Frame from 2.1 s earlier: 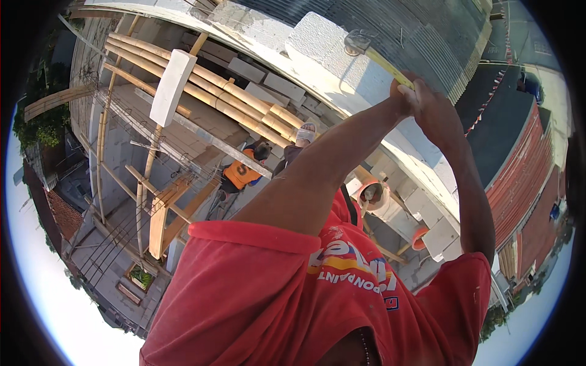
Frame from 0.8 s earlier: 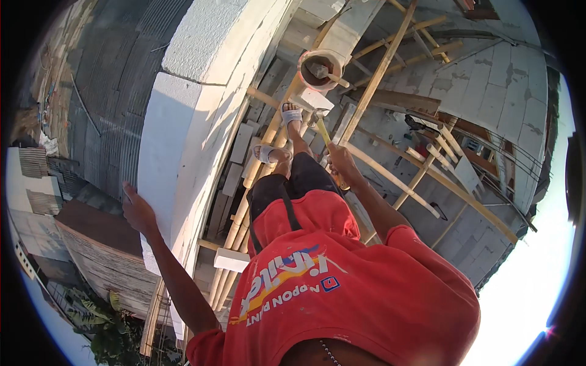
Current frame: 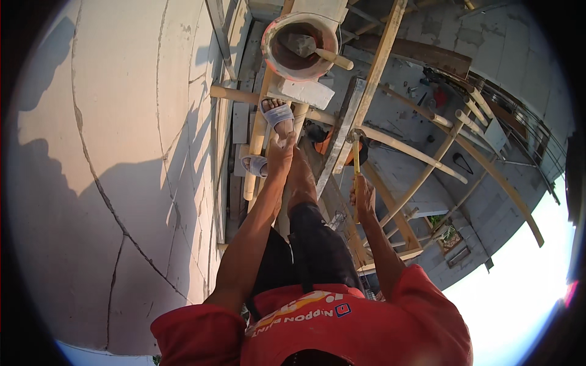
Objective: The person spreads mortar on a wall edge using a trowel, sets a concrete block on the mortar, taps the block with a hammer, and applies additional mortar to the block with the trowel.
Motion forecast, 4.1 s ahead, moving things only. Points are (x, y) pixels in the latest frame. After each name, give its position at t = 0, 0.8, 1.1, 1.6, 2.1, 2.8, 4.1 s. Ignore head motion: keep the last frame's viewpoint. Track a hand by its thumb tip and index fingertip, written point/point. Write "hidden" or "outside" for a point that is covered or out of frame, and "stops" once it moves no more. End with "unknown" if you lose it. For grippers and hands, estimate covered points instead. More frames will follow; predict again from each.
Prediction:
yellow-handled hammer: (356, 165) (327, 63) (317, 36) stops
mortar-stained orange bucket: (299, 48) (273, 77) (270, 121) (310, 231) (288, 284) (286, 354) (244, 267)
wooden-handled trowel: (315, 50) (315, 50) (315, 50) (315, 50) (315, 50) (367, 84) (359, 108)
left hand: (294, 133)/(281, 134) (257, 114)/(253, 110) (252, 167)/(246, 161) (270, 238)/(264, 229) (250, 282)/(235, 254) outside/(191, 321) (267, 268)/(243, 253)
right hand: (361, 172)/(352, 180) (319, 36)/(320, 36) (319, 46)/(323, 46) (389, 264)/(375, 201) (371, 270)/(376, 239) outside/(355, 299) (365, 279)/(382, 255)

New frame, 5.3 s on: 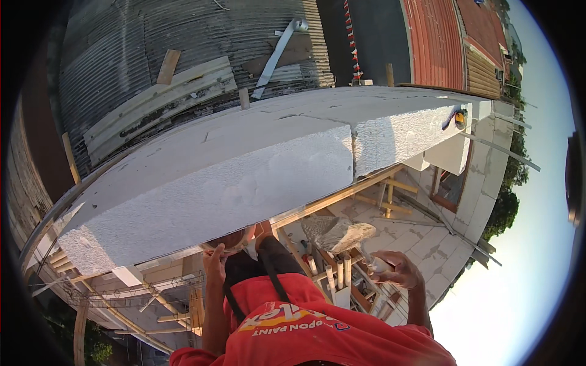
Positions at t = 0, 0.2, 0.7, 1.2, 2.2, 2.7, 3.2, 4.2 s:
mortar-stained orange bucket: (229, 242) (216, 228) (235, 204) (223, 211) (221, 211) (215, 208) (212, 209) (231, 209)
wooden-handled trowel: (350, 243) (410, 201) (358, 179) (325, 111) (270, 103) (255, 152) (333, 155) (337, 180)
left hand: (221, 243)/(216, 244) (214, 247)/(210, 246) (222, 232)/(217, 226) (215, 235)/(214, 233) (213, 230)/(215, 229) (208, 231)/(209, 229) (202, 229)/(205, 229) (215, 226)/(214, 225)
right hand: (369, 280)/(367, 258) (394, 263)/(389, 241) (372, 255)/(389, 227) (345, 172)/(355, 148) (259, 163)/(267, 157) (255, 235)/(272, 210) (304, 227)/(331, 205) (350, 230)/(330, 234)

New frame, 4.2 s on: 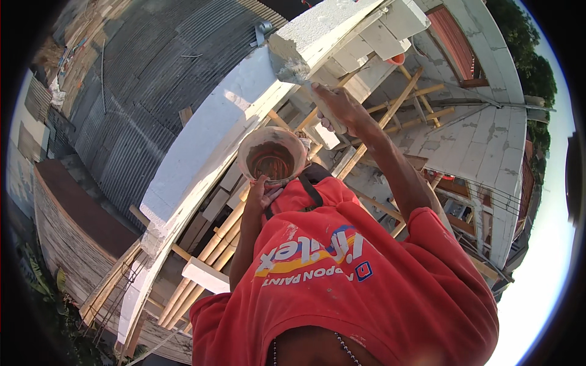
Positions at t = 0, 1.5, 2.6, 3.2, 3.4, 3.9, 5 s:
mortar-stained orange bucket: (272, 157) (329, 121) (329, 120) (326, 136) (318, 134) (308, 125) (262, 167)
wooden-handled trowel: (297, 71) (340, 124) (333, 134) (321, 148) (309, 148) (315, 138) (283, 105)
left hand: (266, 176)/(268, 178) (300, 140)/(295, 131) (301, 140)/(296, 127) (302, 151)/(295, 124) (293, 154)/(286, 133) (288, 142)/(281, 131) (251, 184)/(246, 182)
right hand: (316, 84)/(317, 104) (349, 159)/(347, 140) (354, 160)/(354, 145) (352, 167)/(346, 155) (333, 171)/(331, 157) (331, 168)/(333, 152) (274, 136)/(288, 125)

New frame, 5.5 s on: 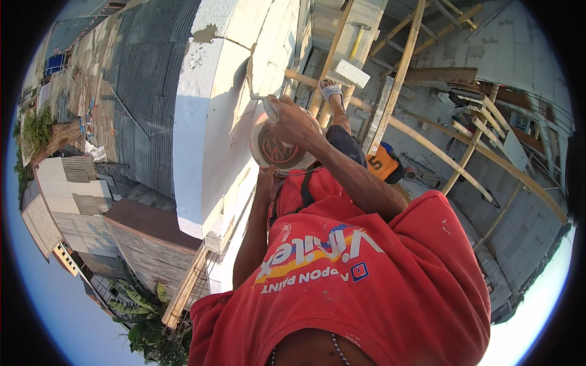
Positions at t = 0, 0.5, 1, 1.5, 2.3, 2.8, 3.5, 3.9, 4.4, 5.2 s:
mortar-stained orange bucket: (279, 142) (281, 139) (288, 133) (299, 118) (322, 85) (324, 67) (311, 86) (298, 93) (308, 91) (281, 155)
wooden-handled trowel: (253, 87) (254, 83) (269, 73) (270, 98) (315, 109) (304, 101) (226, 51) (218, 60) outside (230, 201)
left hand: (277, 166)/(273, 164) (278, 165)/(275, 162) (281, 156)/(277, 154) (293, 136)/(286, 128) (298, 118)/(277, 91) (309, 116)/(300, 96) (305, 123)/(297, 109) (299, 126)/(292, 112) (302, 124)/(293, 111) (294, 164)/(298, 159)
right hand: (269, 120)/(276, 95) (269, 116)/(276, 91) (284, 106)/(287, 87) (304, 130)/(307, 103) (352, 116)/(349, 104) (333, 123)/(326, 115) (281, 67)/(265, 41) (263, 78)/(245, 59) (284, 12)/outside (253, 201)/(251, 185)

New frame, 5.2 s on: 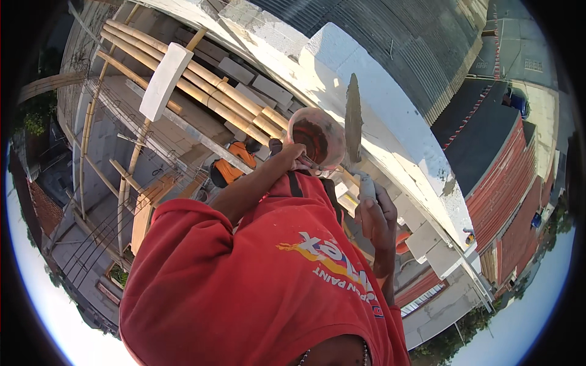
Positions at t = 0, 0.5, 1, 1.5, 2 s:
mortar-stained orange bucket: (316, 138) (213, 158) (209, 190) (185, 127) (189, 73)
wooden-handled trowel: (354, 142) (320, 122) (308, 116) (282, 80) (297, 84)
left hand: (305, 150)/(304, 150) (220, 175)/(222, 177) (217, 200)/(222, 194) (186, 142)/(192, 140) (178, 93)/(183, 95)
right hand: (369, 199)/(365, 180) (336, 157)/(338, 147) (323, 143)/(324, 139) (286, 104)/(291, 105) (285, 108)/(294, 115)

